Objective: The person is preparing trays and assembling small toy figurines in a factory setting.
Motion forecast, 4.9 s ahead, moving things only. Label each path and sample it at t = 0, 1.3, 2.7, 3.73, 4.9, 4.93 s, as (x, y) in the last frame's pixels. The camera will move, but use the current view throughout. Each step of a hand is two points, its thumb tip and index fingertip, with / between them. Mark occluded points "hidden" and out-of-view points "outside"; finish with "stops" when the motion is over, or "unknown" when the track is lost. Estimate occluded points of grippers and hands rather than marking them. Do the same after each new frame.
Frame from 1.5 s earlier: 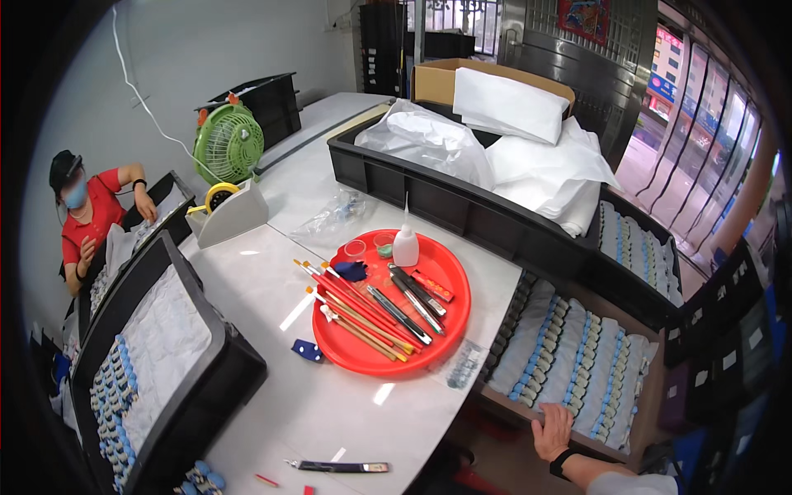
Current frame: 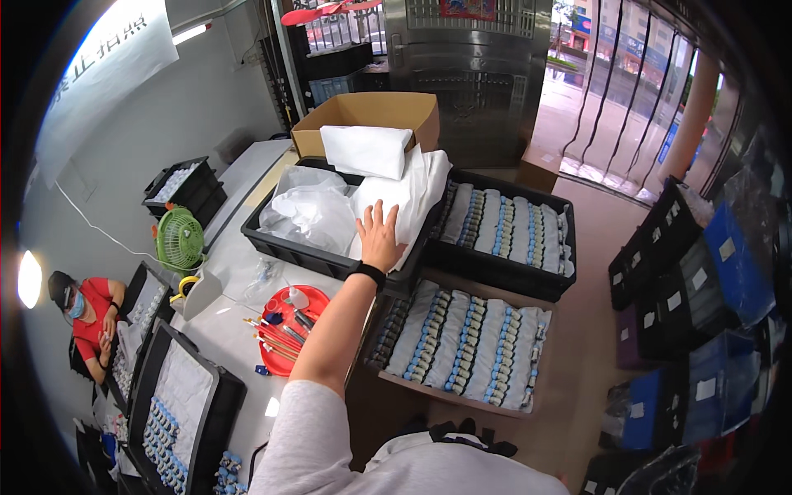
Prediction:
smooth white paper sheet: (396, 204) (584, 378) (628, 284) (617, 225) (600, 252) (602, 254)
crumpled white paper sheet: (309, 213) (309, 213) (309, 213) (304, 234) (537, 212) (541, 212)
left hand: (400, 243)/(395, 207) (586, 474)/(607, 457) (509, 249)/(504, 244) (294, 241)/(269, 248) (568, 244)/(561, 231) (560, 236)/(551, 225)
right hand: (565, 465)/(569, 463) (616, 439)/(616, 427) (650, 254)/(642, 248) (646, 214)/(641, 214) (580, 223)/(575, 221) (583, 224)/(578, 222)

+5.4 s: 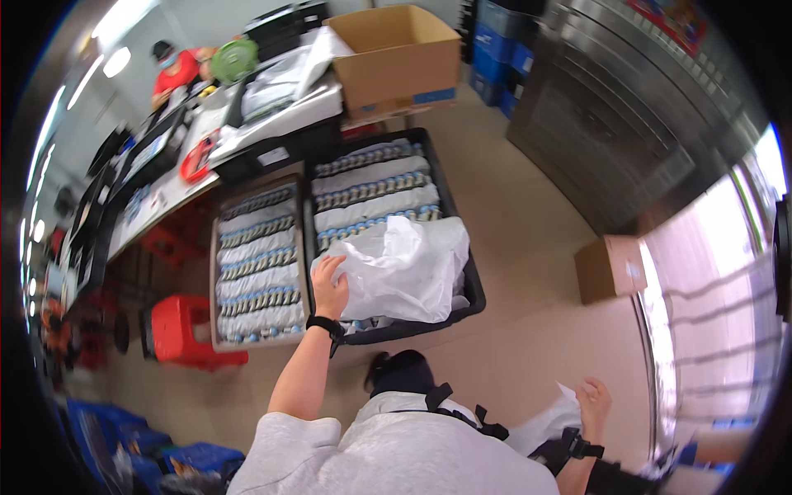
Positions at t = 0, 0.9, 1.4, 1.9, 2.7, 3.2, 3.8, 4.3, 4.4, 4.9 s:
smooth white paper sheet: (544, 423) (534, 227) (463, 206) (483, 242) (470, 185) (465, 148) (414, 56) (252, 71) (250, 88) (251, 130)
crumpled white paper sheet: (402, 270) (399, 259) (430, 311) (433, 320) (382, 210) (381, 204) (404, 221) stops
left hand: (342, 276)/(344, 261) (406, 292)/(408, 284) (444, 373)/(440, 361) (447, 320)/(433, 315) (373, 327)/(374, 313) (367, 277)/(356, 265) (415, 273)/(385, 262) (422, 279)/(399, 278) (419, 280)/(392, 275) (420, 280)/(391, 275)
right hand: (576, 388)/(584, 379) (469, 210)/(461, 199) (395, 272)/(367, 263) (428, 323)/(410, 313) (404, 155)/(402, 163) (435, 109)/(436, 110) (378, 52)/(350, 43) (236, 39)/(233, 31) (240, 59)/(237, 48) (258, 127)/(251, 119)

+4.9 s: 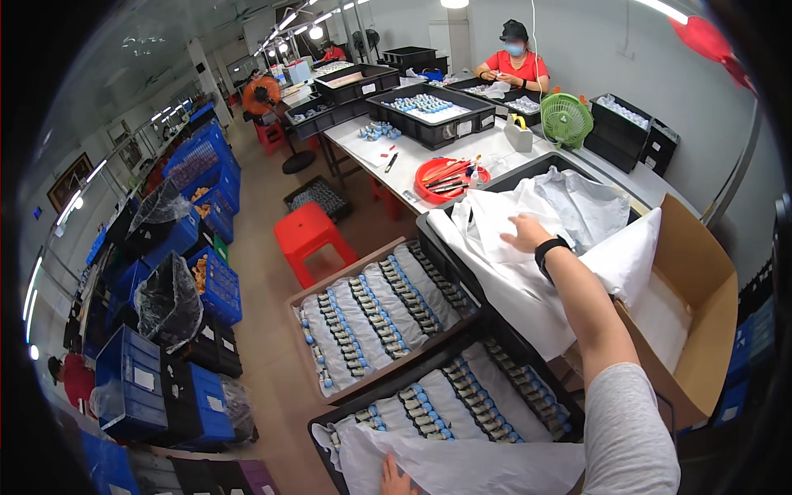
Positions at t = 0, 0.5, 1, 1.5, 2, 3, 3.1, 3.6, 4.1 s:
smooth white paper sheet: (497, 229) (511, 247) stops
crumpled white paper sheet: (458, 468) (454, 475) (451, 484) (449, 473) (443, 464) (437, 468) (437, 481) (440, 480) (438, 468)
left hand: (412, 485)/(408, 460) (414, 484)/(410, 470) (393, 484)/(383, 466) (375, 488)/(351, 471) (343, 439)/(321, 421) (346, 471)/(332, 454) (354, 469)/(342, 452) (365, 467)/(358, 456) (354, 452)/(351, 446)
right hand: (505, 235)/(511, 217) (488, 329)/(474, 313) (556, 488)/(520, 481) (549, 393)/(549, 385) (541, 379)/(546, 367) (518, 386)/(531, 366) (499, 403)/(507, 378) (497, 373)/(501, 349) (509, 360)/(511, 345)

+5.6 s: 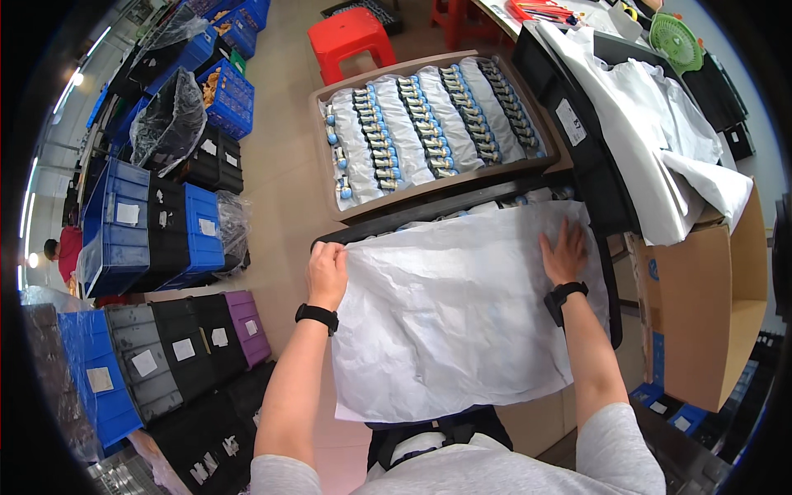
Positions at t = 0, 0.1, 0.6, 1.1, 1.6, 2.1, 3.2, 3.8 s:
crumpled white paper sheet: (455, 312) (457, 311) (463, 307) (511, 298) (474, 311) (465, 317) (476, 304) (461, 305)
left hand: (345, 256)/(341, 249) (348, 255)/(341, 243) (386, 279)/(362, 248) (379, 398)/(357, 359) (402, 387)/(371, 364) (408, 377)/(375, 351) (359, 269)/(328, 249) (357, 268)/(332, 245)

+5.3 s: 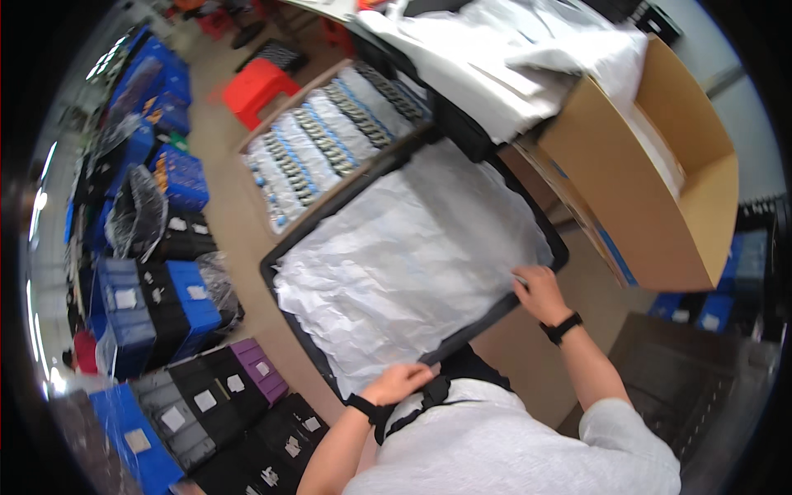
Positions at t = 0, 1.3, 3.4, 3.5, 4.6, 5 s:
brown tray of figurines: (332, 139) (332, 139) (337, 148) (341, 160) (295, 162) (230, 198)
left hand: (430, 376)/(428, 378) (331, 421)/(339, 417) (370, 74)/(382, 71) (385, 78)/(398, 75) (343, 85)/(348, 85) (286, 133)/(303, 133)
right hand: (518, 282)/(517, 274) (306, 340)/(300, 335) (288, 221)/(285, 226) (285, 220)/(280, 225) (239, 237)/(239, 245) (175, 250)/(179, 255)

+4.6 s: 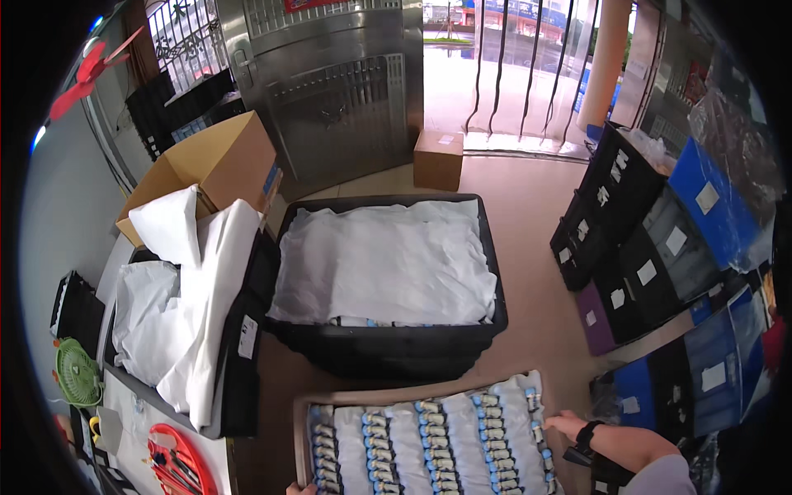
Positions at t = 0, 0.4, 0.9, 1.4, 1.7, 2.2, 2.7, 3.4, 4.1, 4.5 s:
brown tray of figurines: (427, 455) (529, 446) (598, 365) (526, 262) (453, 232) (437, 232) (437, 242) stops
left hand: (312, 482)/(309, 482) (398, 456)/(384, 448) (490, 360)/(469, 357) (423, 269)/(411, 277) (338, 255)/(332, 263) (307, 259)/(290, 255) (510, 256)/(501, 243) (522, 152)/(517, 147) (485, 145)/(478, 141) (492, 192)/(486, 194)
right hand: (545, 424)/(550, 421) (632, 431)/(631, 428) (677, 384)/(675, 379) (635, 277)/(633, 278) (574, 235)/(575, 234) (545, 228)/(546, 226) (582, 230)/(576, 225) (571, 216)/(569, 214) (467, 141)/(465, 142) (407, 168)/(402, 172)

